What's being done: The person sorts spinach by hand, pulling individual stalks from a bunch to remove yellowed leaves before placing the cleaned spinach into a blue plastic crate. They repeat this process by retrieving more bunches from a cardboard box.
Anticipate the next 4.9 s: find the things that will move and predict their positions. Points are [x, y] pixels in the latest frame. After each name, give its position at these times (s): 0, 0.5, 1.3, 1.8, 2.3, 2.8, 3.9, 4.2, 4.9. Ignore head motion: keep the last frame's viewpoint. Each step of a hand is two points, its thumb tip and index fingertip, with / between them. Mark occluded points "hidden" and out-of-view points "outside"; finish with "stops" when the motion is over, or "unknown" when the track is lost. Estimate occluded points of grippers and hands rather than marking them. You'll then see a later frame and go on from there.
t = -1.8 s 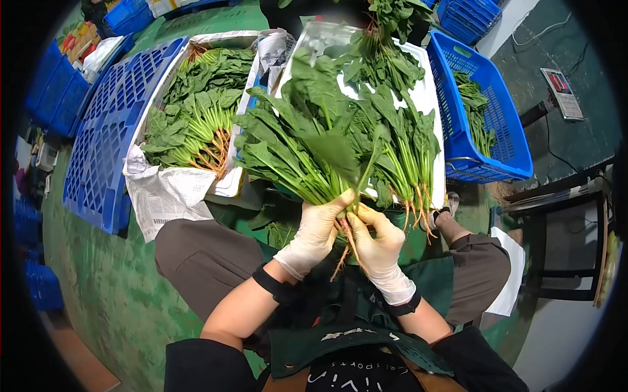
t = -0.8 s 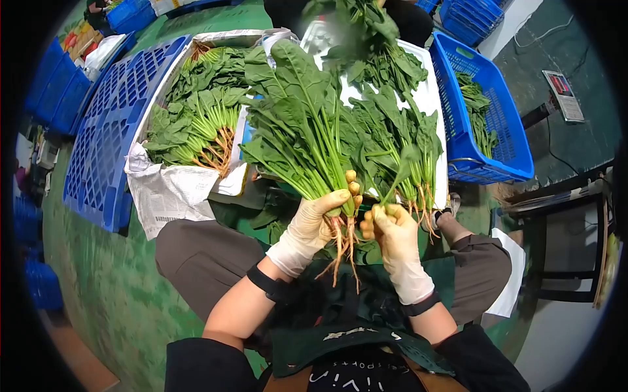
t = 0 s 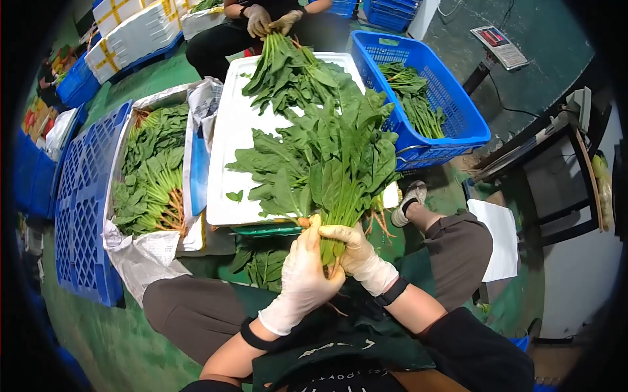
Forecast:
spinach bunch: [343, 176] [498, 58] hidden hidden hidden hidden hidden hidden hidden
spinach bunch: hidden hidden hidden [357, 132] [320, 176] [260, 187] [246, 196] [226, 191] [259, 193]
left hand: [336, 263]/[312, 216] [316, 249]/[315, 228] [320, 241]/[322, 228] [329, 254]/[332, 245] [335, 240]/[336, 220] [290, 216]/[288, 215] [265, 217]/[272, 207] [249, 216]/[254, 207] [302, 225]/[316, 219]
right hand: [323, 229]/[316, 218] [479, 73]/[478, 79] [411, 98]/[413, 103] [378, 156]/[384, 163] [359, 223]/[362, 219] [314, 252]/[331, 251] [347, 217]/[343, 214] [334, 206]/[346, 199] [323, 221]/[325, 222]

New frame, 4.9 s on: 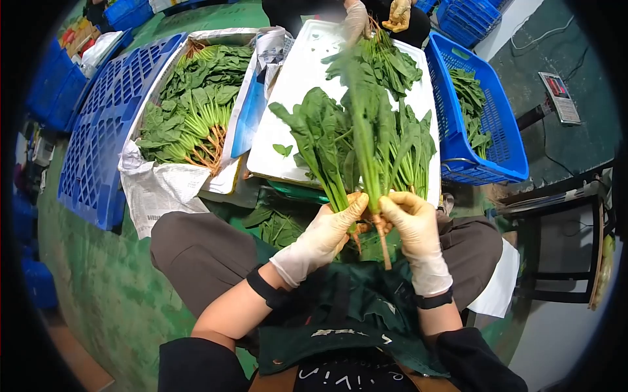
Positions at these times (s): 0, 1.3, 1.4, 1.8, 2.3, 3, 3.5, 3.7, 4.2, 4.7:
spinach bunch: [324, 152] [322, 154] [311, 157] [306, 147] [330, 154] [333, 142] [325, 151] [324, 152] [299, 124] [326, 134]
left hand: [362, 198]/[371, 197] [354, 197]/[357, 191] [343, 189]/[348, 185] [328, 175]/[335, 171] [365, 193]/[362, 198] [362, 196]/[365, 177] [361, 199]/[364, 194] [364, 200]/[363, 193] [337, 172]/[341, 160] [347, 201]/[358, 172]
right hand: [383, 200]/[381, 202] [372, 189]/[369, 193] [397, 190]/[387, 189] [408, 182]/[420, 173] [371, 212]/[379, 202] [390, 220]/[382, 220] [361, 219]/[371, 213] [364, 217]/[372, 209] [378, 235]/[379, 235] [408, 221]/[421, 222]

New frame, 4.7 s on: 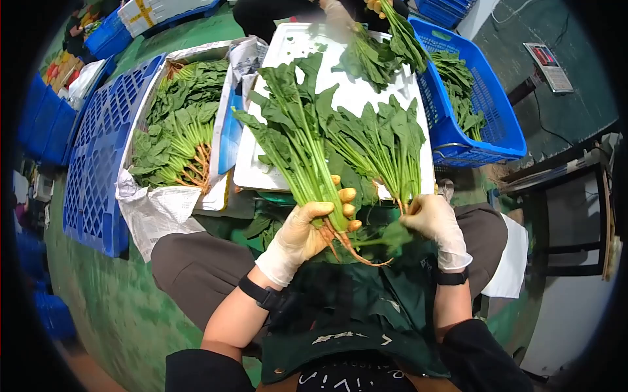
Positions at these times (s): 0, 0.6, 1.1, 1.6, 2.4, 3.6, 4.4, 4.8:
spinach bunch: [299, 142] [316, 146] [323, 144] [325, 153] [341, 148] [250, 139] [279, 148] [307, 153]
left hand: [328, 207]/[337, 176] [340, 213]/[351, 192] [336, 220]/[357, 206] [355, 215]/[361, 202] [361, 236]/[363, 215] [294, 183]/[291, 160] [327, 198]/[324, 190] [346, 207]/[342, 196]
right hand: [401, 216]/[415, 215] [401, 198]/[418, 195] [408, 185]/[417, 178] [370, 194]/[372, 187] [380, 174]/[391, 162] [382, 203]/[392, 185] [409, 170]/[410, 170] [357, 215]/[363, 206]

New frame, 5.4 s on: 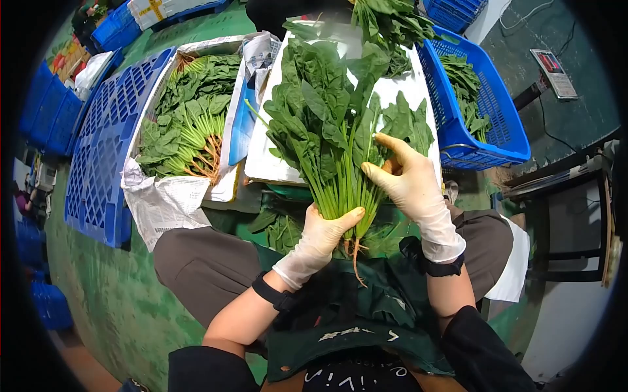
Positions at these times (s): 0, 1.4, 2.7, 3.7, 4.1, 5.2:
spinach bunch: [329, 142] [320, 151] [313, 159] [296, 153] [280, 157] [278, 152]
left hand: [363, 210]/[358, 195] [354, 200]/[349, 188] [345, 203]/[344, 191] [343, 204]/[343, 189] [316, 190]/[325, 180] [318, 190]/[317, 183]
right hand: [369, 169]/[378, 142] [361, 208]/[365, 199] [352, 209]/[356, 207] [362, 183]/[358, 190] [386, 203]/[377, 212] [378, 178]/[390, 165]

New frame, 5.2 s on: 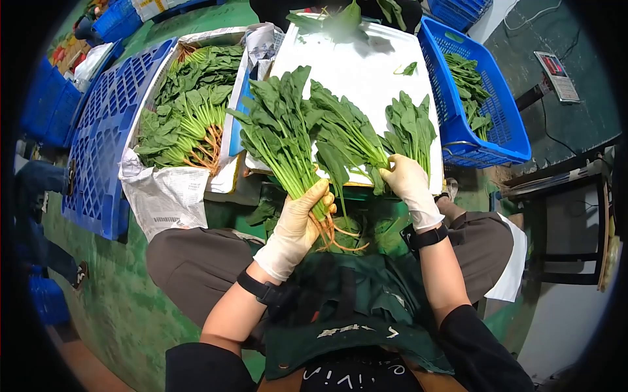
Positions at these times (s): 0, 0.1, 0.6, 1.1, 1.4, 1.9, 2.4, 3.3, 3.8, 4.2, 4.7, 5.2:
spinach bunch: [282, 142] [287, 143] [273, 144] [271, 143] [278, 143] [303, 143] [302, 148] [302, 139] [296, 146] [296, 142] [287, 146] [333, 146]
spinach stalk: hidden hidden hidden [344, 124] [360, 103] [335, 138] [337, 142] hidden hidden hidden hidden hidden
left hand: [321, 181]/[320, 174] [323, 184]/[322, 177] [319, 178]/[321, 173] [319, 178]/[318, 171] [323, 182]/[323, 172] [339, 191]/[337, 177] [338, 192]/[337, 179] [339, 196]/[336, 181] [346, 204]/[347, 187] [350, 205]/[349, 192] [335, 189]/[337, 185] [368, 221]/[357, 207]
right hand: [380, 172]/[392, 160] [380, 169]/[393, 158] [424, 148]/[425, 151] [373, 159]/[382, 151] [393, 125]/[396, 123] [354, 199]/[362, 186] [360, 208]/[363, 202] [347, 215]/[364, 192] [342, 228]/[352, 212] [345, 224]/[357, 208] [369, 209]/[364, 205] [359, 158]/[360, 142]

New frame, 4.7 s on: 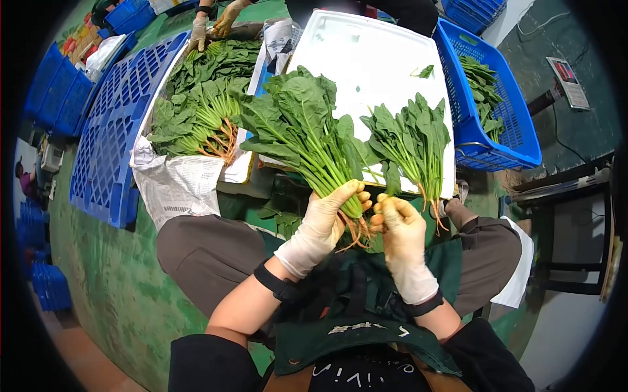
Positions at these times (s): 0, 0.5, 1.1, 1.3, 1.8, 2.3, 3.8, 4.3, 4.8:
spinach bunch: [306, 137] [353, 138] [327, 134] [304, 134] [302, 137] [309, 137] [310, 133] [318, 128] [335, 128]
spinach stalk: [395, 144] [395, 144] [395, 144] [399, 143] [404, 126] [361, 125] hidden hidden hidden
left hand: [352, 181]/[354, 178] [384, 215]/[373, 200] [362, 199]/[357, 194] [343, 183]/[344, 175] [347, 183]/[347, 176] [356, 187]/[350, 171] [358, 191]/[353, 167] [367, 201]/[365, 174] [378, 210]/[375, 182]
right hand: [385, 202]/[380, 199] [379, 150]/[381, 135] [413, 184]/[412, 161] [409, 174]/[424, 168] [420, 156]/[412, 169] [366, 193]/[369, 182] [371, 197]/[373, 192] [375, 191]/[380, 184] [357, 224]/[394, 157]

